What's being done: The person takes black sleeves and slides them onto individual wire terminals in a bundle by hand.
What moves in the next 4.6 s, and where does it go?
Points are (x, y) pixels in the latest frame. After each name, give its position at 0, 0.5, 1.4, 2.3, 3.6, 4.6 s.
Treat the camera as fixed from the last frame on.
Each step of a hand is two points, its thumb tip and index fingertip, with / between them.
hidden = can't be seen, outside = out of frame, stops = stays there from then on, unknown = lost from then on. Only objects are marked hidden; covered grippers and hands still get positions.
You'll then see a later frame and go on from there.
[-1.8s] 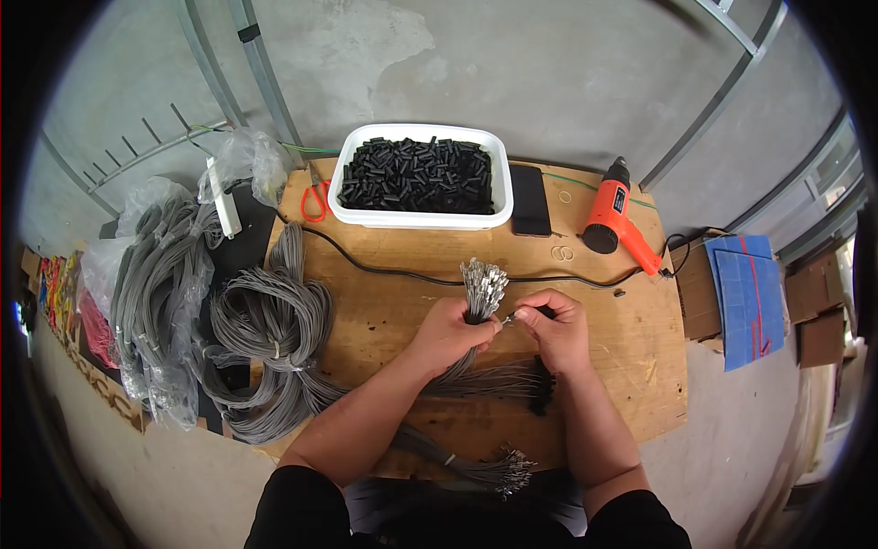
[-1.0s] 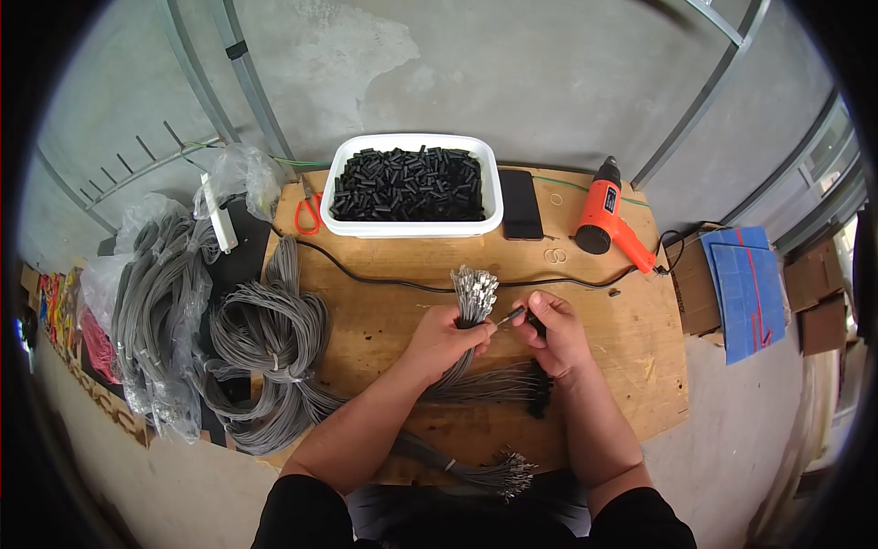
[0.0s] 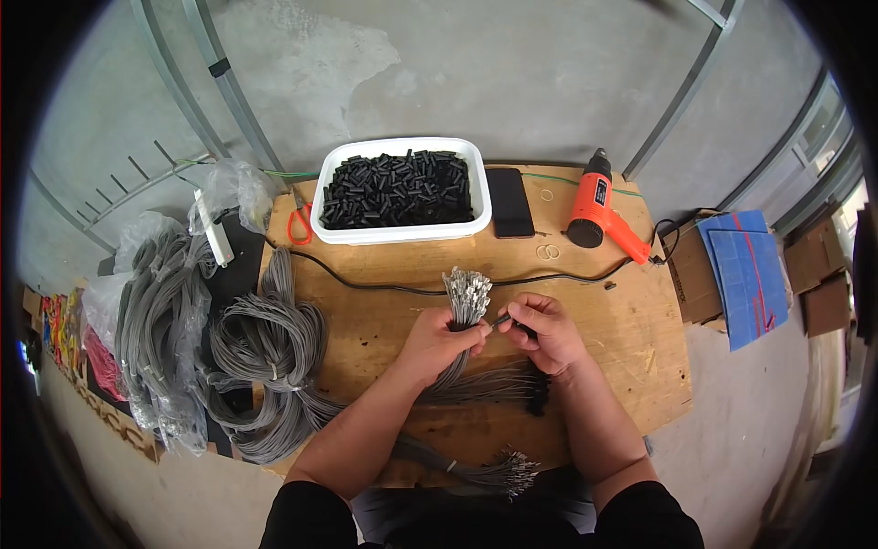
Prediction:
handful of black sleeves: (527, 329) (525, 314) (526, 317) (537, 313) (537, 318) (531, 312)
black sleeve: hidden hidden hidden hidden (524, 299) (502, 308)
right hand: (515, 306)/(506, 311) (505, 315)/(499, 310) (501, 320)/(501, 320) (512, 311)/(515, 315) (531, 297)/(518, 290) (510, 309)/(507, 301)

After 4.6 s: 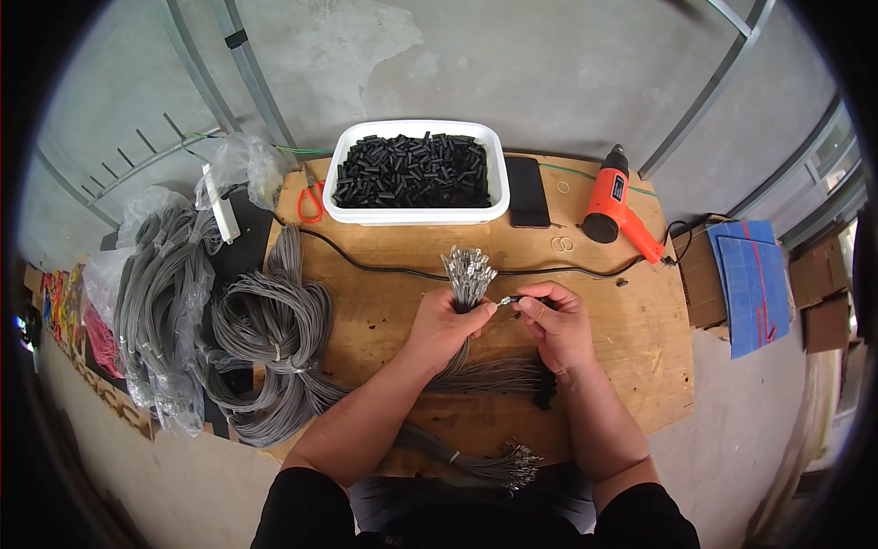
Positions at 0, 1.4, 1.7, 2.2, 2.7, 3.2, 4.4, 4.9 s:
bundle of grey wires with metal terminals: (466, 294) (472, 296) (477, 299) (478, 301) (484, 306) (491, 309) (477, 300) (474, 296)
handful of black sleeves: (546, 303) (542, 315) (543, 318) (537, 323) (562, 309) (554, 302) (560, 308) (552, 318)
black sleeve: (517, 298) (522, 301) (522, 305) (517, 310) (527, 314) hidden hidden hidden
left hand: (493, 306)/(490, 309) (494, 311)/(494, 310) (496, 315)/(498, 314) (497, 315)/(498, 314) (504, 319)/(504, 317) (508, 328)/(509, 322) (499, 312)/(496, 312) (496, 308)/(492, 310)
right hand: (526, 299)/(523, 290) (538, 289)/(531, 292) (539, 290)/(529, 297) (529, 297)/(520, 302) (553, 284)/(544, 289) (534, 304)/(527, 293) (556, 282)/(551, 274) (541, 286)/(536, 277)

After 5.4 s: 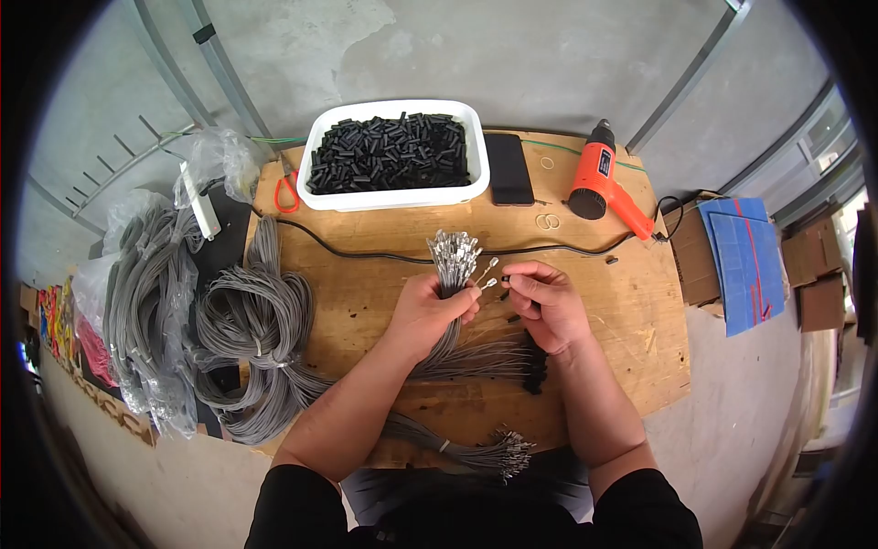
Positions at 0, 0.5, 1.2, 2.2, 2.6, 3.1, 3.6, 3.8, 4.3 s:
handful of black sleeves: (535, 303) (533, 284) (535, 285) (530, 299) (526, 304) (551, 286) (537, 290) stops
right hand: (516, 277)/(510, 269) (507, 286)/(503, 271) (509, 284)/(504, 275) (526, 270)/(513, 277) (516, 277)/(507, 283) (541, 256)/(531, 262) (508, 285)/(507, 283) (510, 285)/(504, 283) (537, 261)/(528, 250)

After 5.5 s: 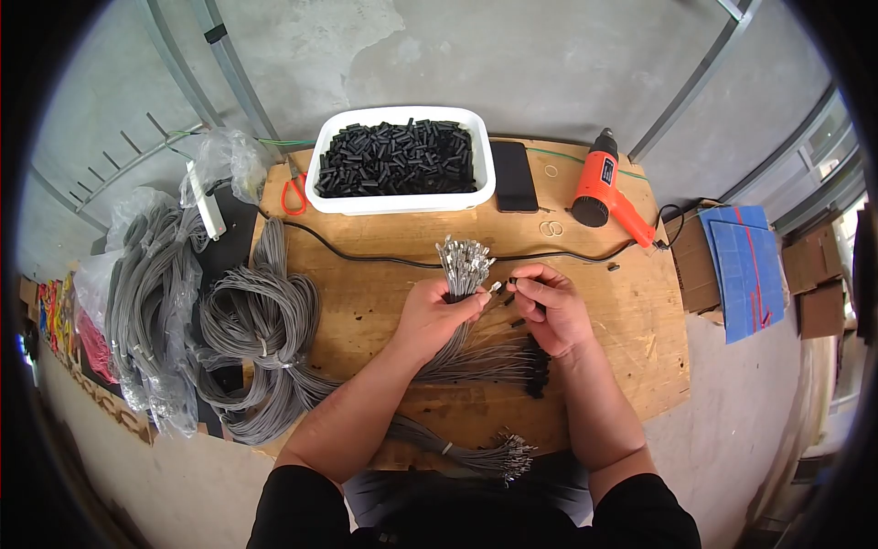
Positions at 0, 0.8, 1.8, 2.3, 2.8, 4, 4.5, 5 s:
black sleeve: (512, 280) (508, 290) (514, 285) (508, 292) (513, 300) hidden hidden hidden
left hand: (484, 297)/(484, 297) (488, 305)/(485, 306) (486, 300)/(485, 304) (488, 303)/(487, 306) (490, 309)/(491, 307) stops
right hand: (524, 279)/(521, 273) (516, 288)/(511, 275) (528, 273)/(519, 273) (522, 278)/(513, 283) (535, 269)/(526, 277) (511, 298)/(508, 283) (507, 302)/(506, 289) (509, 293)/(508, 289)

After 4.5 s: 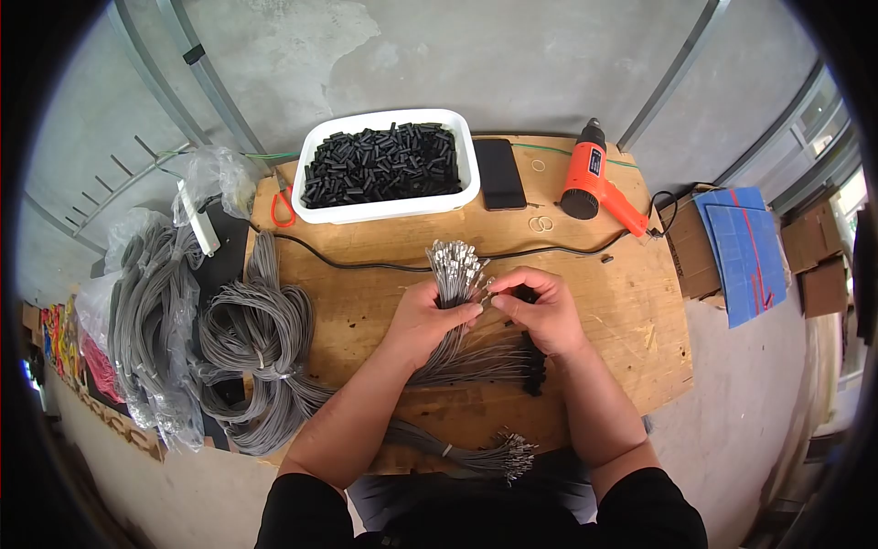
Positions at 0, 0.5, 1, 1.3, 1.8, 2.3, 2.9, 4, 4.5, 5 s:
handful of black sleeves: (524, 294) (524, 291) (525, 292) (539, 282) (551, 289) (530, 301) (524, 286) (526, 292) (522, 299) (519, 306)
black sleeve: hidden hidden hidden hidden (537, 262) (503, 278) (491, 286) (488, 291) (497, 284) (496, 295)
left hand: (479, 309)/(475, 296) (478, 313)/(475, 297) (479, 310)/(476, 304) (472, 305)/(470, 299) (470, 303)/(470, 297) (469, 300)/(466, 296) (468, 295)/(465, 295) (472, 300)/(470, 299) (475, 305)/(475, 305) (480, 310)/(478, 310)
right hand: (496, 302)/(494, 288) (498, 292)/(497, 289) (497, 295)/(498, 296) (542, 256)/(528, 256) (542, 260)/(539, 252) (515, 271)/(509, 267) (498, 291)/(495, 277) (497, 293)/(494, 285) (508, 281)/(502, 270) (509, 279)/(501, 288)

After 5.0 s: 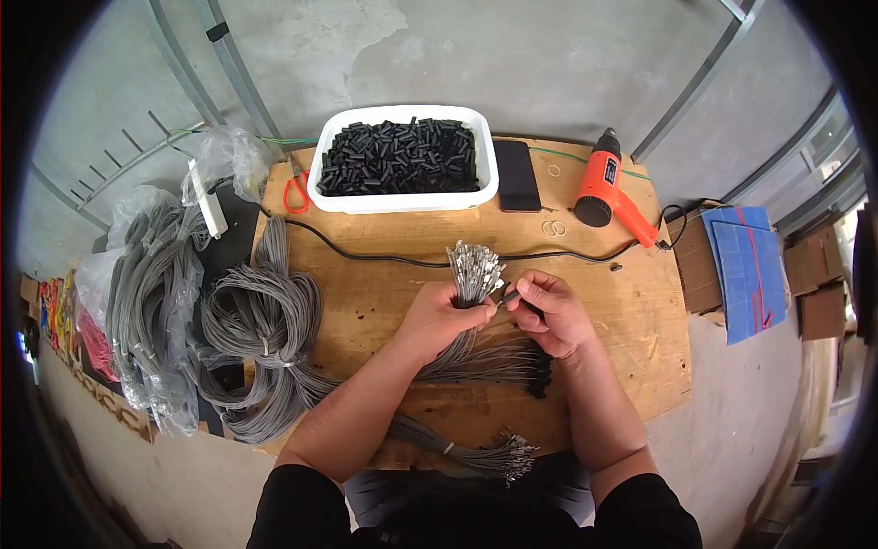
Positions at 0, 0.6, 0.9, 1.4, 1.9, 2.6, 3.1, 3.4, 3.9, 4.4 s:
handful of black sleeves: (532, 307) (555, 298) (542, 290) (540, 294) (554, 297) (541, 288) (542, 291) (541, 291) (541, 291) (539, 304)
black sleeve: hidden hidden hidden hidden (536, 269) (508, 285) (507, 289) (506, 291) (505, 292) (516, 288)
right hand: (524, 280)/(515, 288) (544, 269)/(540, 276) (517, 291)/(516, 287) (515, 300)/(515, 294) (544, 270)/(541, 259) (519, 289)/(514, 276) (514, 290)/(512, 277) (515, 290)/(512, 280) (513, 291)/(511, 282) (531, 278)/(522, 282)

